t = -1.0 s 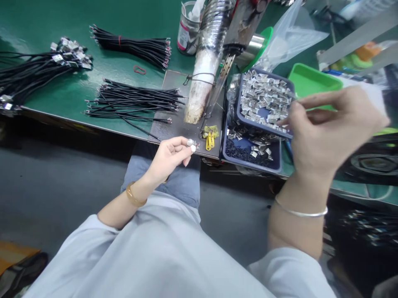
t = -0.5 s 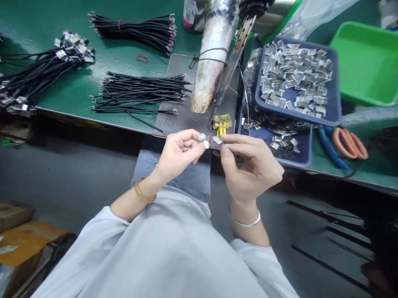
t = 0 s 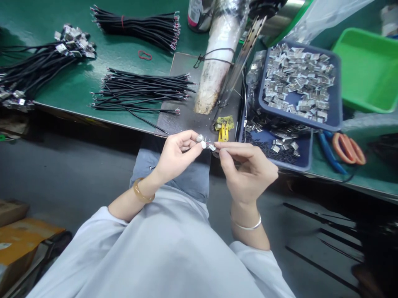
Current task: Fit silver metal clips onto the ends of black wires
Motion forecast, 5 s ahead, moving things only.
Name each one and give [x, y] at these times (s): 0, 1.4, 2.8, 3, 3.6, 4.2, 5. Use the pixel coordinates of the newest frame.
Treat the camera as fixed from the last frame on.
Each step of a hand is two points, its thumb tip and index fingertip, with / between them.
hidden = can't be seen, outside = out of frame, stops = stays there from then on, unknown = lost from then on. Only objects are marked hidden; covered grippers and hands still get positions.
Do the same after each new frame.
black wire: [185, 147] [191, 133] [190, 129] [191, 128] [192, 145] [186, 140] [190, 136]
silver metal clip: [212, 147] [215, 124] [214, 127] [216, 126] [218, 141] [215, 134] [214, 129]
left hand: [211, 146]/[201, 148] [213, 125]/[209, 134] [212, 129]/[212, 135] [210, 129]/[213, 133] [208, 144]/[212, 149] [203, 138]/[206, 143] [202, 132]/[206, 139]
right hand: [217, 151]/[218, 154] [215, 134]/[214, 141] [216, 133]/[217, 138] [215, 130]/[215, 134] [221, 131]/[225, 136] [230, 140]/[233, 137] [216, 134]/[216, 138]

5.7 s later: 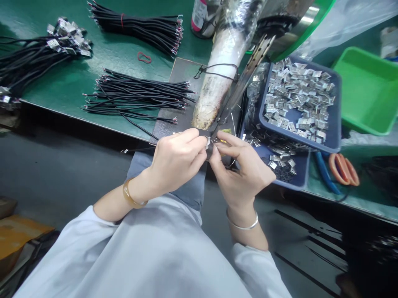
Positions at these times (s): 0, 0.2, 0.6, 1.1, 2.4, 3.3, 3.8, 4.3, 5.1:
black wire: [168, 147] [168, 148] [168, 149] [165, 148] outside hidden hidden hidden hidden
silver metal clip: [213, 141] [214, 140] [210, 142] [210, 145] [53, 41] hidden hidden hidden hidden
black wire: [131, 122] [131, 122] [131, 122] [131, 122] [131, 122] [97, 98] [182, 165] [182, 166] [182, 162]
silver metal clip: hidden hidden hidden hidden [254, 141] [277, 151] [217, 158] [210, 160] [227, 155]
left hand: [201, 142]/[198, 153] [202, 142]/[198, 154] [199, 143]/[195, 154] [199, 147]/[194, 156] [69, 46]/[65, 38] [115, 52]/[139, 33] [213, 166]/[206, 163] [225, 169]/[203, 170] [216, 164]/[208, 166]
right hand: [215, 147]/[211, 152] [215, 147]/[212, 153] [212, 149]/[209, 156] [212, 151]/[210, 159] [253, 146]/[254, 148] [266, 153]/[278, 165] [221, 161]/[218, 162] [212, 163]/[209, 164] [229, 161]/[231, 164]

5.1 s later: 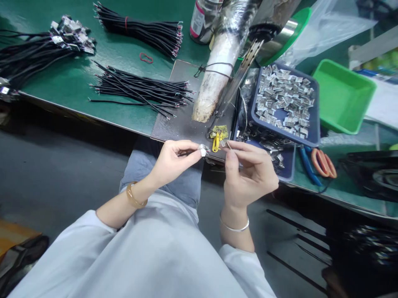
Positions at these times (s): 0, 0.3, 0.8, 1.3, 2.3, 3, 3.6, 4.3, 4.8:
black wire: [183, 153] [185, 153] [185, 142] [187, 135] [188, 135] [187, 138] [185, 143] stops
silver metal clip: [224, 146] [211, 148] [209, 138] [210, 133] [210, 135] stops
left hand: [214, 154]/[206, 158] [209, 157]/[204, 159] [215, 144]/[205, 147] [217, 134]/[207, 142] [206, 138]/[210, 143] [207, 141]/[209, 148] [202, 142]/[205, 144] stops
right hand: [226, 152]/[228, 153] [216, 154]/[218, 156] [211, 148]/[211, 152] [211, 141]/[211, 147] [212, 140]/[212, 146] [211, 144]/[213, 149] [210, 144]/[210, 148] stops

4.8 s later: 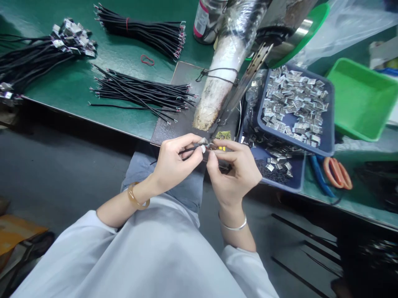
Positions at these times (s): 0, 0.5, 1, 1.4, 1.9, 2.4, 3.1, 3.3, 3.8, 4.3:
black wire: [185, 151] [182, 156] [174, 169] [178, 170] [183, 168] [183, 166] [179, 171] [179, 170] [177, 170] [175, 166]
silver metal clip: [210, 145] [214, 155] [217, 158] [216, 176] [218, 178] [218, 165] [219, 158] [220, 158] [219, 160] [216, 164]
small black plastic piece: hidden hidden hidden hidden hidden [258, 155] [263, 169] [220, 166] [217, 165] hidden
left hand: [201, 148]/[206, 150] [204, 157]/[204, 157] [202, 169]/[207, 172] [212, 182]/[203, 178] [222, 185]/[206, 178] [216, 172]/[207, 168] [208, 168]/[201, 169] [206, 168]/[204, 171] [204, 170]/[206, 172] [211, 166]/[205, 165]
right hand: [210, 151]/[211, 158] [214, 158]/[218, 165] [209, 166]/[209, 171] [269, 157]/[260, 163] [256, 157]/[256, 159] [257, 155]/[257, 157] [269, 165]/[276, 168] [223, 164]/[220, 168] [220, 163]/[215, 175] [271, 175]/[280, 173]

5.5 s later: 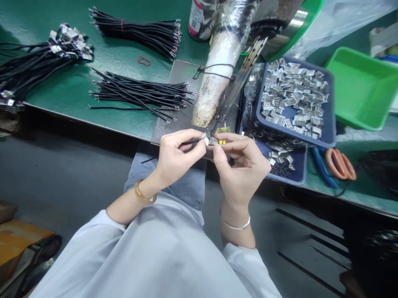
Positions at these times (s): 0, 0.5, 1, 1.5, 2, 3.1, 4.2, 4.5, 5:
black wire: [180, 147] [171, 161] [203, 186] [182, 179] [163, 183] [187, 168] [187, 167] [187, 164] [183, 160]
silver metal clip: [213, 142] [217, 166] [187, 175] [157, 184] [127, 192] hidden hidden hidden hidden
silver metal clip: hidden hidden hidden hidden [321, 126] [217, 157] [218, 158] [213, 165] [217, 155]
left hand: [204, 141]/[208, 144] [206, 165]/[207, 172] [198, 220]/[196, 228] [212, 177]/[218, 166] [200, 178]/[202, 181] [226, 167]/[211, 169] [225, 170]/[209, 172] [221, 167]/[207, 167] [214, 160]/[208, 160]
right hand: [214, 145]/[215, 151] [237, 155]/[240, 158] [204, 174]/[211, 186] [206, 171]/[208, 180] [316, 128]/[325, 124] [219, 161]/[216, 162] [221, 164]/[217, 163] [219, 171]/[220, 173] [224, 165]/[225, 167]

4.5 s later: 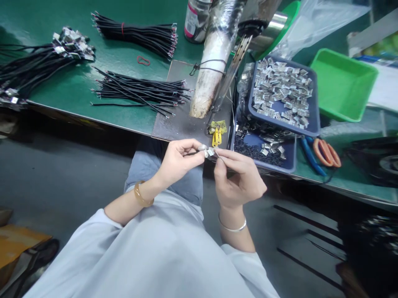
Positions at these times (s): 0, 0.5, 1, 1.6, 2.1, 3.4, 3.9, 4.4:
black wire: [186, 154] [182, 150] [185, 140] [186, 131] [187, 135] [187, 135] [186, 134] [188, 141]
silver metal clip: [210, 152] [213, 144] [208, 134] [209, 128] [208, 130] [208, 132] [209, 129] [211, 140]
left hand: [217, 154]/[205, 156] [211, 148]/[205, 150] [207, 137]/[206, 143] [208, 130]/[204, 136] [204, 134]/[206, 138] [203, 136]/[204, 140] [204, 134]/[207, 138] [202, 143]/[208, 146]
right hand: [216, 159]/[216, 158] [221, 153]/[221, 154] [210, 144]/[207, 149] [210, 136]/[207, 140] [208, 137]/[208, 140] [208, 137]/[209, 142] [209, 132]/[209, 137] [217, 135]/[220, 140]

